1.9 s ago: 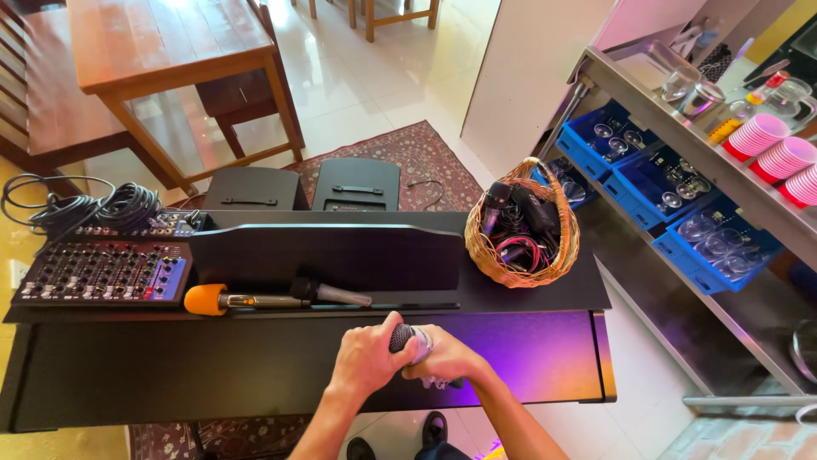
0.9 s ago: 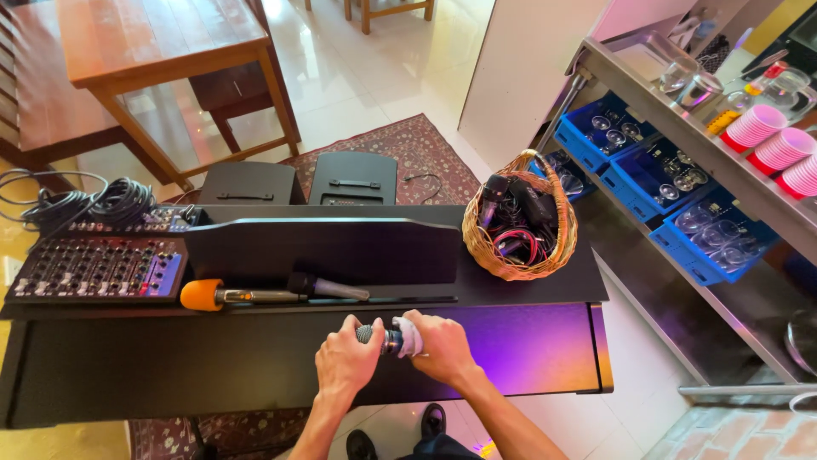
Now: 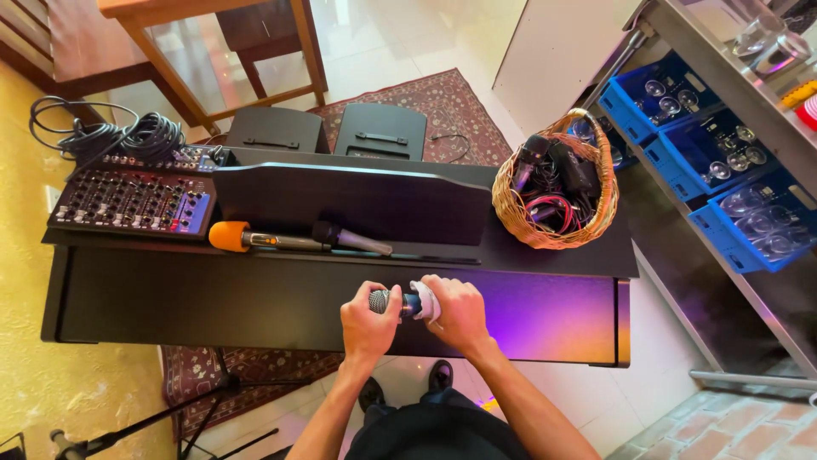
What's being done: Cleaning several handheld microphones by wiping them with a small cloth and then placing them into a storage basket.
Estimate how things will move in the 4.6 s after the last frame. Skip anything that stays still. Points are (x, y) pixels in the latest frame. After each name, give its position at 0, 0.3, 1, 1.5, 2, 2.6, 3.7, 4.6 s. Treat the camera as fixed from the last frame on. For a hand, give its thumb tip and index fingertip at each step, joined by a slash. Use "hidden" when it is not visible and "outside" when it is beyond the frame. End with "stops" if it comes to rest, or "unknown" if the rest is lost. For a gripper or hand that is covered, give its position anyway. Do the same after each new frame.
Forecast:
blue microphone with silver mesh head: (408, 304) (415, 305) (422, 309) (424, 308) (423, 307) (424, 303) (413, 315) (394, 294)
small pale cleaning cloth: (425, 302) (432, 305) (440, 309) (445, 309) (446, 309) (448, 305) (437, 316) (444, 286)
left hand: (397, 286)/(387, 292) (412, 296)/(390, 285) (417, 313)/(404, 288) (417, 315)/(407, 288) (418, 310)/(401, 280) (414, 308)/(401, 284) (409, 324)/(390, 296) (398, 295)/(396, 282)
right hand: (427, 312)/(425, 284) (422, 317)/(423, 295) (432, 322)/(428, 305) (438, 325)/(431, 307) (437, 323)/(436, 307) (440, 320)/(435, 304) (430, 336)/(425, 318) (431, 296)/(430, 261)

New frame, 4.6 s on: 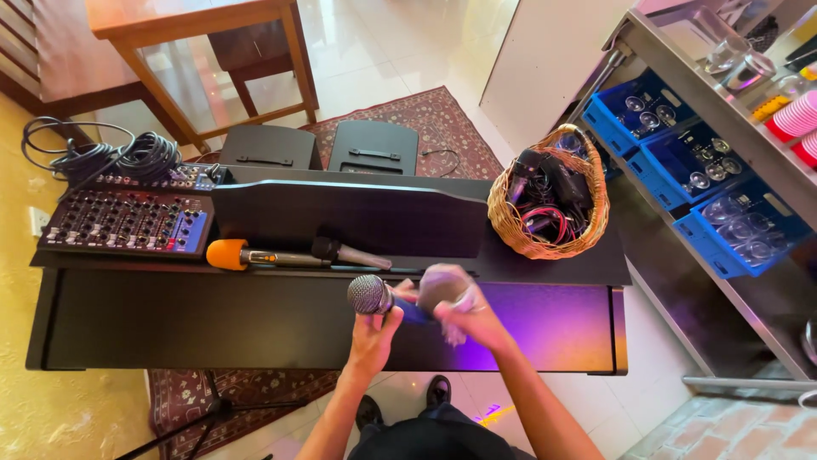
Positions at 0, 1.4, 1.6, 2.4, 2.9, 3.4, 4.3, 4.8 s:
blue microphone with silver mesh head: (398, 307) (422, 301) (447, 280) (560, 167) (558, 158) (550, 162) (534, 176) (534, 176)
small pale cleaning cloth: (448, 298) (463, 285) (524, 278) (627, 208) (577, 203) (567, 212) (474, 224) (401, 246)
left hand: (403, 308)/(400, 295) (439, 309)/(427, 288) (463, 295)/(452, 281) (574, 183)/(556, 170) (566, 173)/(553, 161) (554, 182)/(540, 153) (436, 226)/(426, 214) (363, 270)/(355, 270)
right hand: (436, 308)/(433, 274) (440, 282)/(445, 263) (515, 269)/(514, 254) (620, 198)/(615, 188) (565, 193)/(568, 185) (568, 201)/(562, 205) (462, 223)/(463, 208) (387, 251)/(387, 234)

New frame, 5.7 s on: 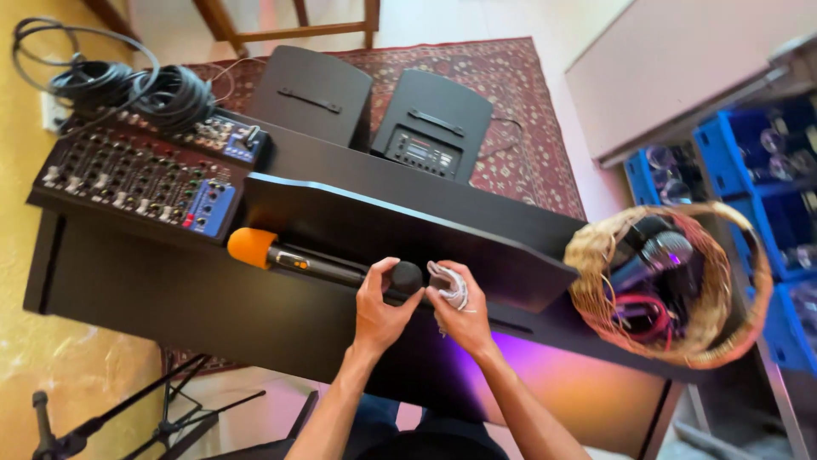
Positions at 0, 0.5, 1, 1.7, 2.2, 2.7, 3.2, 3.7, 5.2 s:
small pale cleaning cloth: (448, 289) (532, 339) (582, 392) (544, 407) (513, 396) (454, 431) (456, 411) (462, 389) (522, 409)
grey microphone with black head: (407, 281) (491, 339) (519, 376) (487, 391) (458, 385) (433, 401) (433, 390) (431, 374) (472, 390)
left hand: (422, 288)/(396, 260) (497, 364)/(504, 322) (517, 406)/(504, 390) (480, 421)/(473, 411) (465, 421)/(455, 400) (419, 421)/(419, 413) (431, 413)/(428, 401) (447, 404)/(439, 390) (480, 443)/(469, 421)
right hand: (430, 292)/(437, 269) (493, 347)/(519, 306) (555, 380)/(581, 365) (525, 396)/(547, 381) (488, 383)/(509, 370) (435, 443)/(456, 422) (463, 418)/(456, 395) (460, 403)/(463, 378) (497, 424)/(508, 379)

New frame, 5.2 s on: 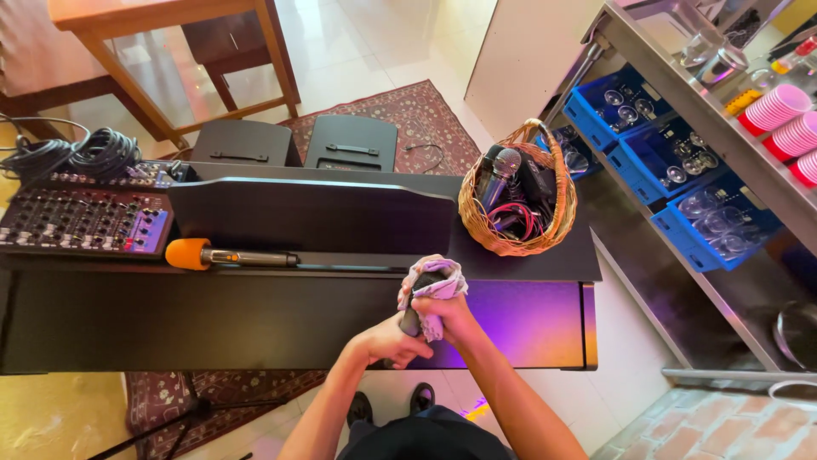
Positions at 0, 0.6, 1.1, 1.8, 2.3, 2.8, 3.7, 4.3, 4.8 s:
small pale cleaning cloth: (433, 289) (429, 287) (405, 285) (404, 300) (403, 309) (409, 328) (425, 322) (432, 311) (424, 306)
grey microphone with black head: (414, 316) (413, 317) (390, 287) (385, 299) (394, 307) (396, 321) (409, 314) (413, 307) (390, 306)
left hand: (429, 355)/(415, 340) (432, 357)/(434, 336) (404, 279)/(392, 276) (397, 289)/(389, 286) (401, 288)/(379, 303) (400, 310)/(392, 307) (421, 300)/(406, 306) (426, 308)/(412, 297) (384, 314)/(378, 297)
right hand: (415, 305)/(417, 270) (412, 307)/(409, 262) (388, 301)/(402, 260) (390, 332)/(395, 272) (405, 318)/(401, 292) (399, 352)/(394, 333) (421, 331)/(426, 315) (431, 318)/(439, 306) (411, 331)/(416, 295)

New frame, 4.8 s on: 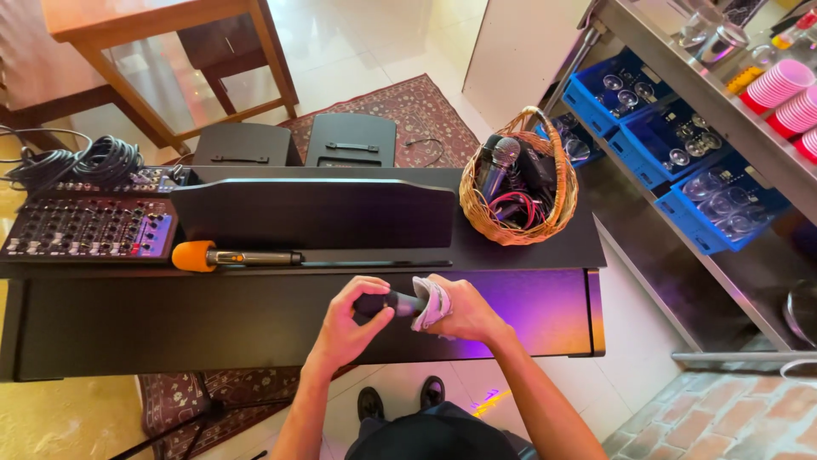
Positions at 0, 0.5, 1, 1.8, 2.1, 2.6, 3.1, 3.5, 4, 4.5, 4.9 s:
small pale cleaning cloth: (430, 303) (429, 310) (463, 289) (431, 320) (453, 279) (463, 281) (488, 289) (521, 308) (587, 269) (622, 203) (595, 182)
grey microphone with black head: (396, 304) (383, 289) (397, 283) (417, 325) (427, 307) (428, 313) (444, 307) (445, 284) (484, 240) (515, 177) (514, 176)
left hand: (390, 311)/(384, 295) (418, 295)/(411, 285) (417, 290)/(406, 286) (427, 342)/(422, 344) (432, 327)/(429, 328) (439, 339)/(425, 338) (457, 327)/(447, 300) (460, 300)/(451, 279) (505, 252)/(493, 242) (538, 180)/(525, 170) (538, 178)/(515, 145)
right hand: (417, 328)/(422, 292) (413, 330)/(412, 312) (445, 310)/(451, 265) (411, 320)/(427, 315) (438, 270)/(441, 262) (452, 267)/(445, 267) (469, 280)/(474, 273) (514, 293)/(515, 286) (581, 252)/(583, 248) (614, 188)/(614, 185) (585, 169)/(584, 169)

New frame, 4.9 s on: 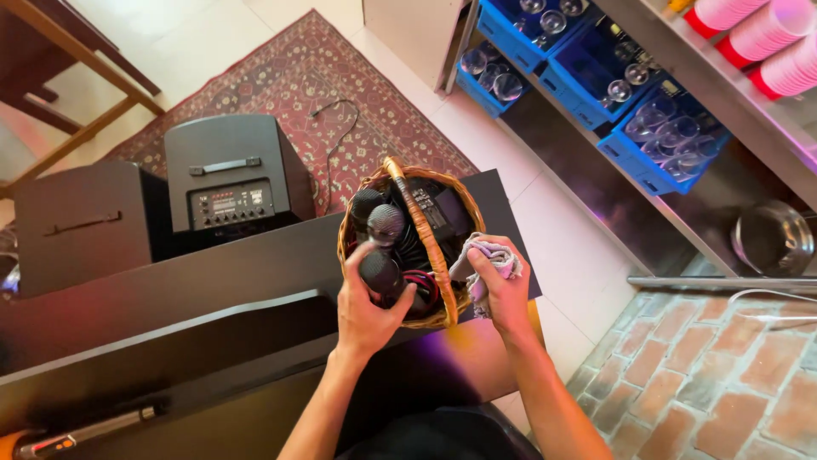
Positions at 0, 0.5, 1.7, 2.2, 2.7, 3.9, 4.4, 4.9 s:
small pale cleaning cloth: (489, 266) (466, 257) (512, 289) (356, 441) outside (74, 457) (100, 446) (143, 425)
grey microphone with black head: (383, 277) (398, 289) (401, 307) stops
microphone with orange foam cover: (66, 441) (66, 441) (66, 441) (66, 441) (66, 441) (76, 455) (111, 432) (96, 442)
left hand: (411, 285)/(371, 245) (419, 288)/(399, 276) (355, 340)/(334, 327) outside outside (74, 457)/outside (106, 436)/(121, 442) outside/(86, 459)
right hand: (472, 251)/(474, 244) (447, 248)/(450, 239) (491, 276)/(498, 258) (328, 435)/(328, 418) outside outside/(53, 454) (79, 459)/(79, 441) (119, 422)/(120, 409)

